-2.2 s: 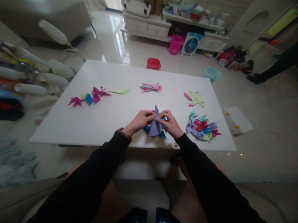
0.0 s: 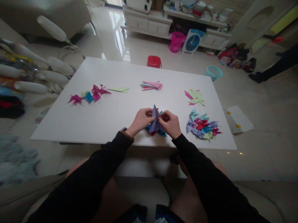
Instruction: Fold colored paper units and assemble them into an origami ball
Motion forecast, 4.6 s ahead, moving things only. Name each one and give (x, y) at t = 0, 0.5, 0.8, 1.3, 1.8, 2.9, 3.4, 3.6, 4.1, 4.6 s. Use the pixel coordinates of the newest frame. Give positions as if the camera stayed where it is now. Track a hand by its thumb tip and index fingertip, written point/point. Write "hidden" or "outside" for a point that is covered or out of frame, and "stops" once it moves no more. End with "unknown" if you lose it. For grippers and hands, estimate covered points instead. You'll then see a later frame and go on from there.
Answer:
lavender folded paper: (156, 122) (155, 122) (154, 115) (158, 123) (163, 112) (154, 84) stops
light green folded paper: (121, 89) (121, 89) (121, 89) (121, 89) (121, 89) (121, 89) (121, 89) (121, 89) (125, 88) (138, 83)
left hand: (156, 118)/(158, 116) (156, 118)/(157, 115) (155, 118)/(158, 115) (158, 114)/(157, 111) (155, 105)/(151, 105) (148, 81)/(146, 80) (147, 90)/(148, 87) (127, 89)/(127, 86) (120, 94)/(122, 94) (138, 96)/(134, 94)
right hand: (159, 118)/(160, 119) (159, 118)/(158, 119) (157, 118)/(156, 118) (158, 116)/(160, 118) (165, 114)/(162, 113) (177, 110)/(177, 111) (170, 113)/(170, 114) (170, 113)/(170, 114) (170, 113)/(169, 114) (168, 113)/(167, 114)

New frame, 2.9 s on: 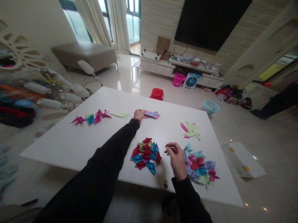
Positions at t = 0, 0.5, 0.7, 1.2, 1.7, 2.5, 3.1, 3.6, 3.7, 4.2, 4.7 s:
light green folded paper: (122, 115) (122, 115) (122, 115) (124, 116) (132, 119) (154, 135) (153, 140) (154, 139) (155, 140) (157, 139) (151, 147)
left hand: (146, 112)/(145, 110) (145, 119)/(146, 116) (126, 117)/(127, 113) (119, 120)/(121, 120) (133, 127)/(130, 124) (152, 145)/(151, 142) (151, 147)/(151, 143) (153, 147)/(150, 145) (153, 149)/(150, 146) (155, 151)/(153, 147) (148, 143)/(149, 136)
right hand: (166, 146)/(167, 146) (160, 148)/(160, 149) (159, 148)/(160, 149) (158, 148)/(158, 149) (156, 148)/(157, 149) (152, 142)/(152, 145) (155, 145)/(156, 148) (155, 144)/(156, 143) (155, 145)/(155, 146) (154, 145)/(156, 148) (153, 148)/(153, 152)

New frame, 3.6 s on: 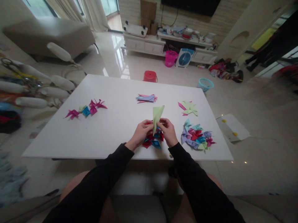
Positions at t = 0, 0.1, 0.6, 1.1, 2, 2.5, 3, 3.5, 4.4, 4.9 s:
light green folded paper: (157, 116) (158, 117) (160, 116) (156, 124) (153, 128) (152, 129) (163, 122) (153, 104) (148, 98) (148, 98)
left hand: (156, 126)/(153, 124) (157, 127)/(153, 125) (158, 129)/(156, 125) (151, 123)/(150, 116) (151, 125)/(149, 126) (147, 122)/(147, 124) (161, 137)/(157, 134) (148, 116)/(147, 112) (140, 104)/(141, 100) unknown
right hand: (157, 122)/(158, 122) (157, 123)/(158, 124) (156, 123)/(158, 126) (156, 126)/(157, 130) (160, 127)/(158, 128) (157, 129)/(157, 131) (163, 122)/(165, 123) (172, 126)/(172, 124) (164, 131)/(164, 131) (164, 134)/(164, 134)

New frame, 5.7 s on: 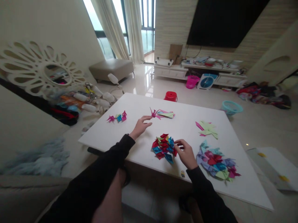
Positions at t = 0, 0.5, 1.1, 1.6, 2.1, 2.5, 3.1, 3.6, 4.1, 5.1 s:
magenta origami flower unit: (154, 114) (174, 132) (171, 134) (170, 136) (170, 144) (170, 144) (169, 145) (171, 134) stops
left hand: (152, 123)/(153, 118) (169, 141)/(171, 136) (168, 140)/(165, 139) (168, 138)/(167, 138) (169, 145)/(167, 144) (169, 144)/(167, 143) (169, 144)/(167, 144) (169, 136)/(167, 135) stops
right hand: (174, 144)/(174, 144) (171, 140)/(172, 137) (171, 138)/(172, 138) (176, 139)/(175, 135) (171, 138)/(172, 142) (170, 138)/(171, 141) (169, 140)/(169, 141) (177, 140)/(176, 136) (170, 141)/(167, 136) (172, 139)/(172, 133)

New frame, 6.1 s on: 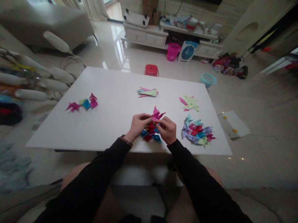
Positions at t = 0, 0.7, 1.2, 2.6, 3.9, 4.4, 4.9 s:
magenta origami flower unit: (156, 115) (155, 115) (156, 118) (199, 122) hidden hidden hidden
magenta origami flower unit: (74, 107) (74, 107) (74, 107) (74, 107) (74, 107) (80, 104) (164, 119)
left hand: (154, 118)/(153, 117) (153, 117)/(151, 116) (155, 120)/(153, 119) (148, 122)/(147, 119) unknown
right hand: (155, 122)/(153, 123) (157, 122)/(158, 118) (160, 118)/(161, 120) (198, 120)/(198, 120) (84, 107)/(85, 107) (80, 105)/(81, 106) (167, 123)/(173, 120)

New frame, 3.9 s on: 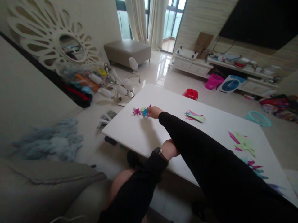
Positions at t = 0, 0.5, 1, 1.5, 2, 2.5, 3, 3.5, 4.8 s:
magenta origami flower unit: (137, 111) (146, 112) (227, 154) (222, 152) (213, 151) (209, 150) (211, 151) (211, 148) (214, 153)
right hand: (148, 115)/(147, 115) (150, 114)/(148, 115) (233, 160)/(240, 159) (237, 160)/(239, 157) (223, 156)/(221, 156) (221, 157)/(218, 155) (221, 156)/(218, 155) (222, 155)/(219, 154) (223, 157)/(222, 158)

